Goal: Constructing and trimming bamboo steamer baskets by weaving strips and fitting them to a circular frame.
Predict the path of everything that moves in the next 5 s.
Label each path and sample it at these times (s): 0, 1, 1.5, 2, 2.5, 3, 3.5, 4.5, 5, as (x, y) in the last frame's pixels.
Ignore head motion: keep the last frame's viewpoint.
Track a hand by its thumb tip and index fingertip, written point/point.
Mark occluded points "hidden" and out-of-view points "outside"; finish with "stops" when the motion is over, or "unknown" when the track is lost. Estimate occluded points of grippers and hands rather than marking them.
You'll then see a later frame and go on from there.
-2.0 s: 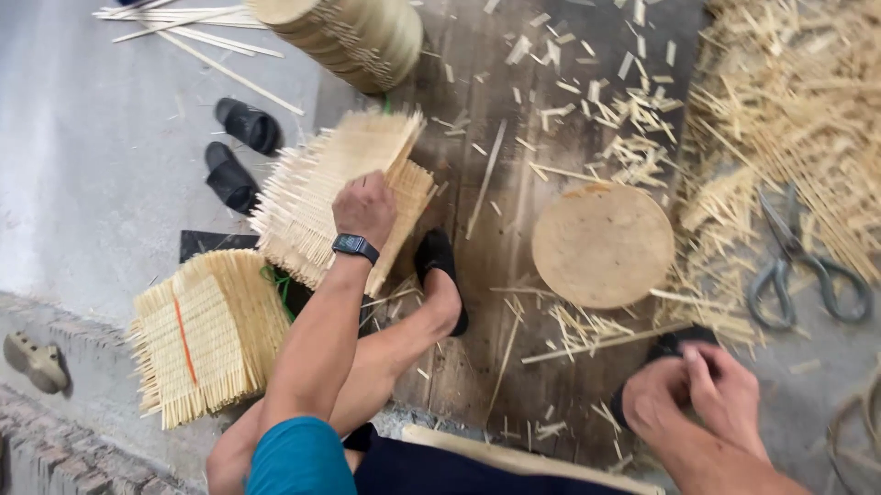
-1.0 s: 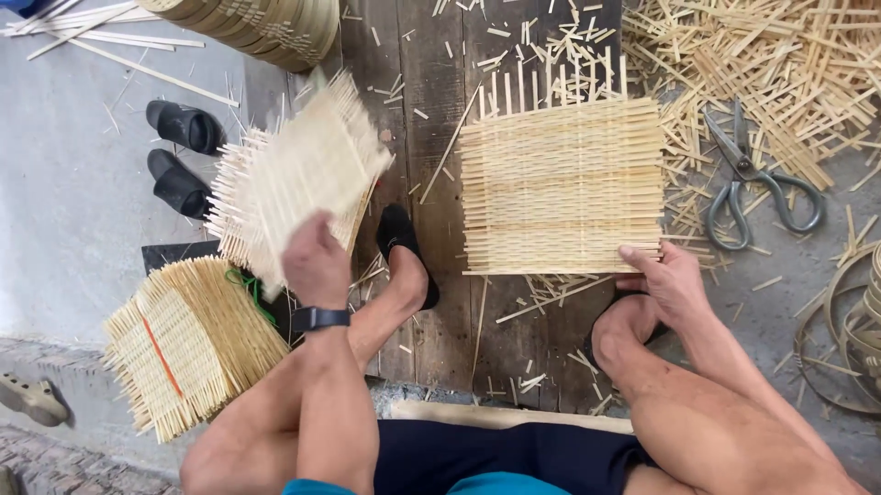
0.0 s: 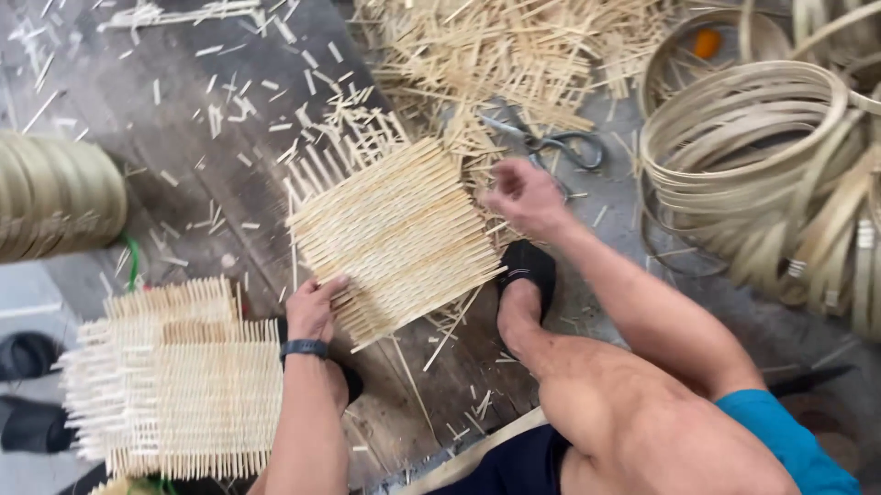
woven bamboo mat: (392, 241) (407, 230) stops
bamboo hoop: hidden (701, 28) (725, 5) (429, 219) (403, 248) (395, 256) (393, 238) (407, 237) (416, 241)
left hand: (344, 279)/(339, 270) (301, 285)/(272, 282) (295, 282)/(265, 279) (294, 220)/(330, 220) (287, 240)/(306, 271) (285, 240)/(302, 264) (327, 257)/(324, 249) (349, 261)/(345, 258) (362, 273)/(356, 269)
right hand: (484, 199)/(495, 173) (705, 129)/(690, 137) (770, 80)/(750, 86) (509, 120)/(477, 141) (412, 161)/(429, 197) (437, 161)/(457, 198) (443, 206)/(443, 189) (456, 205)/(460, 191) (459, 205)/(465, 193)

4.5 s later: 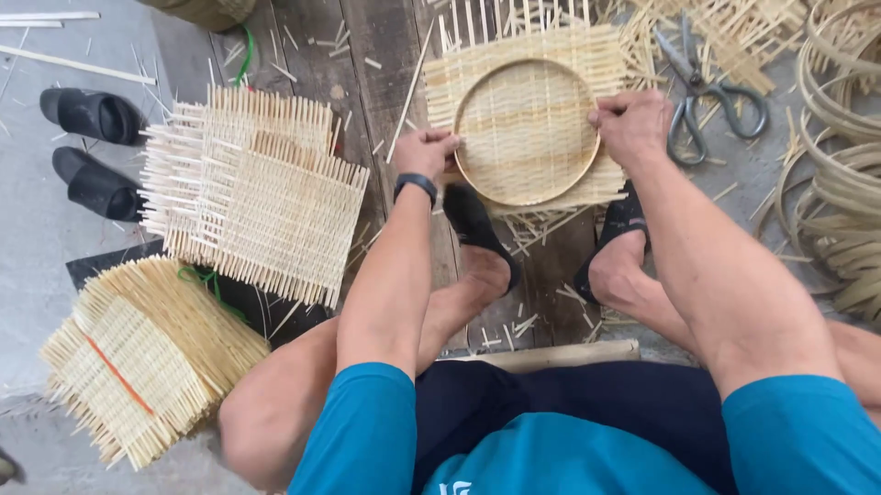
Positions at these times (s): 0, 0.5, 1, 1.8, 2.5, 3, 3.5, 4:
woven bamboo mat: (526, 121) (526, 121) (516, 104) (524, 127) (520, 120) (518, 129) (572, 51) (541, 68)
round wooden mold with handle: hidden hidden hidden hidden hidden hidden (545, 51) (541, 111)
large metal scissors: (699, 91) (699, 91) (699, 91) (699, 91) (699, 91) (699, 91) (699, 91) (672, 112)
left hand: (456, 138)/(451, 135) (462, 156)/(456, 152) (484, 96)/(472, 88) (509, 52)/(506, 63) (507, 42)/(496, 66) (482, 70)/(472, 104) (537, 121)/(545, 105) (542, 158)/(542, 62)
right hand: (593, 113)/(604, 99) (594, 114)/(605, 105) (514, 166)/(526, 90) (525, 55)/(529, 57) (546, 36)/(551, 70) (550, 41)/(557, 57) (713, 108)/(724, 104) (669, 157)/(701, 127)

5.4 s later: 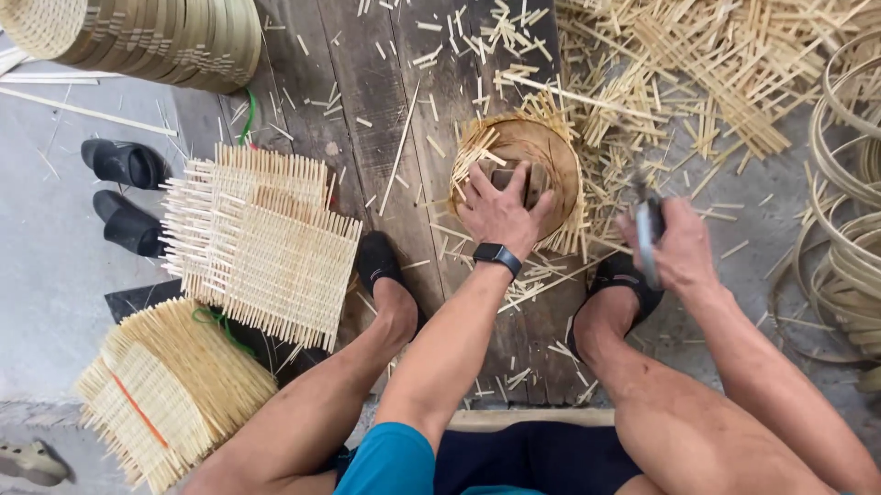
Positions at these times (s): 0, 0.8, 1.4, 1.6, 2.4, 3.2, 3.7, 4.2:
round wooden mold with handle: (520, 179) (527, 182) (532, 191) (536, 188) (517, 182) (520, 181) (522, 185) (526, 190)
large metal scissors: (647, 227) (608, 184) (632, 180) (616, 177) (617, 169) (608, 178) (605, 165) (606, 162)
left hand: (551, 195)/(524, 162) (558, 205)/(530, 169) (546, 226)/(543, 182) (545, 233)/(551, 193) (526, 216)/(495, 172) (528, 225)/(504, 172) (533, 226)/(506, 175) (512, 234)/(519, 183)
right hand: (615, 228)/(655, 216) (610, 216)/(650, 198) (654, 196)/(674, 188) (620, 195)/(659, 169) (618, 200)/(662, 171) (608, 203)/(651, 178) (604, 190)/(654, 160) (617, 183)/(649, 153)

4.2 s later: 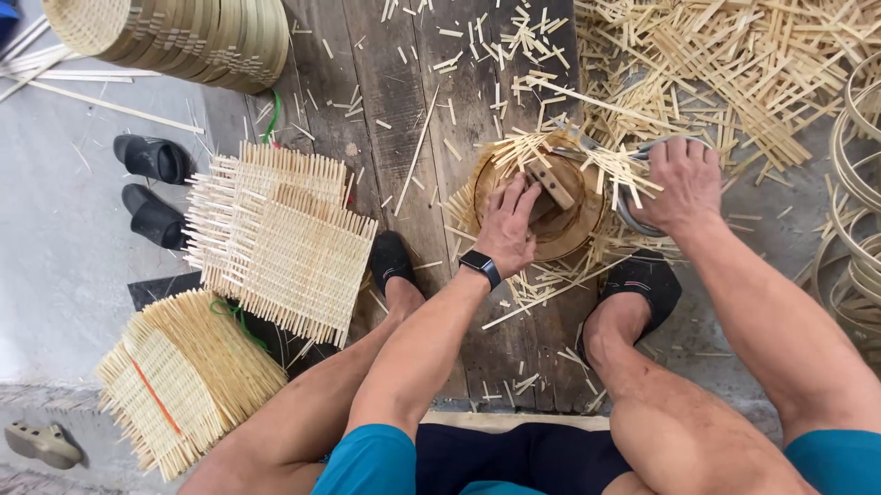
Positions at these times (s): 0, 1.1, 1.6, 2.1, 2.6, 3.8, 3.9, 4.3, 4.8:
woven bamboo mat: (529, 151) (523, 144) (539, 141) (558, 211) (556, 216) (548, 249) (549, 249) (542, 220) (553, 221)
round wooden mold with handle: (541, 193) (532, 196) (526, 192) (530, 204) (526, 208) (542, 219) (543, 219) (540, 222) (553, 217)
bamboo hoop: hidden hidden (525, 193) (526, 207) (522, 208) (546, 215) (546, 216) (542, 220) (553, 219)
large metal scissors: (622, 165) (605, 160) (612, 168) (616, 171) (610, 177) (692, 161) stops
left hand: (525, 236)/(533, 185) (538, 236)/(529, 157) (559, 220)/(512, 158) (542, 249)/(546, 172) (514, 253)/(554, 191) (562, 159)/(552, 155) (563, 157)/(551, 151) (480, 198)/(473, 206) (484, 221)/(491, 221)
right hand: (633, 186)/(666, 156) (649, 184)/(660, 175) (633, 208)/(666, 176) (631, 211)/(663, 182) (655, 195)/(666, 172) (596, 197)/(603, 196) (594, 196)/(599, 198) (597, 230)/(599, 239) (611, 229)/(602, 221)

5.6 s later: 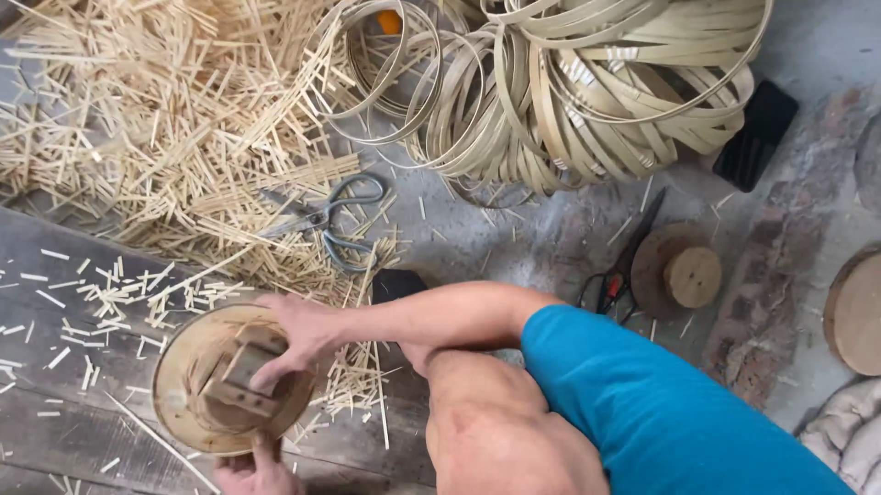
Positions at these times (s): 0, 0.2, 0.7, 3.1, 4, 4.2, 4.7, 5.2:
woven bamboo mat: (231, 378) (236, 381) (224, 417) outside hidden hidden hidden hidden
woven bamboo mat: outside outside outside outside outside outside (238, 431) (245, 420)
round wooden mold with handle: (237, 377) (240, 377) (257, 393) (351, 307) (263, 403) (256, 407) hidden hidden
bamboo hoop: (231, 378) (236, 381) (237, 410) outside hidden hidden hidden hidden
left hand: (257, 431)/(226, 431) (216, 439)/(217, 433) (214, 478)/(188, 466) outside outside outside (275, 473)/(216, 493) (242, 479)/(232, 480)
right hand: (263, 389)/(250, 309) (246, 407)/(255, 323) (273, 402)/(268, 336) (390, 283)/(359, 274) (318, 365)/(320, 366) (300, 340)/(300, 337) (290, 369)/(280, 354) (314, 203)/(303, 184)

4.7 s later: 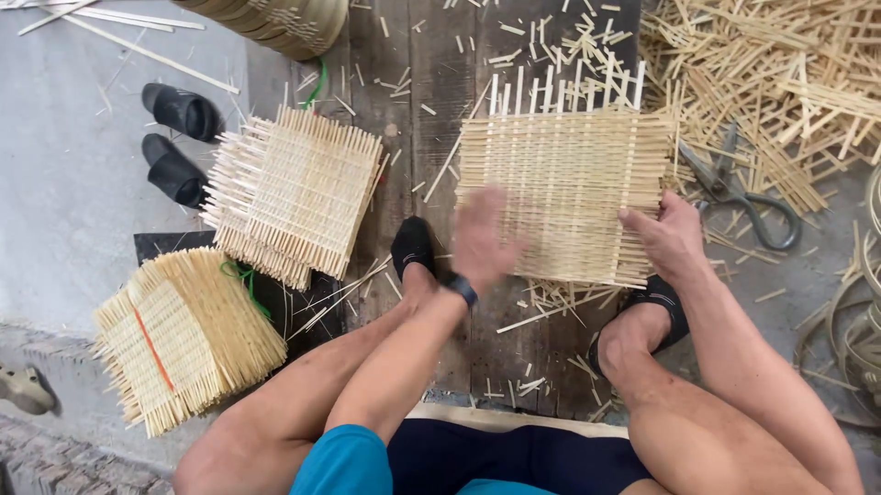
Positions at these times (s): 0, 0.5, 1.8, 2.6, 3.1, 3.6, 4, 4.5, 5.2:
bamboo hoop: hidden hidden (606, 186) (607, 187) (600, 196) (593, 204) (589, 210) (579, 182) (579, 193)
beige padded seat: (516, 419) (516, 419) (516, 419) (516, 419) (574, 411) (568, 461) (541, 430) stops
left hand: (527, 235)/(508, 194) (500, 205)/(489, 195) (498, 119)/(506, 148) (481, 179)/(500, 213) (550, 414)/(554, 382) (554, 479)/(548, 454) (481, 171)/(514, 166) (493, 170)/(504, 160) (508, 190)/(504, 180)
right hand: (621, 216)/(627, 200) (856, 183)/outside (730, 130)/(719, 172) (766, 155)/(734, 182) unknown

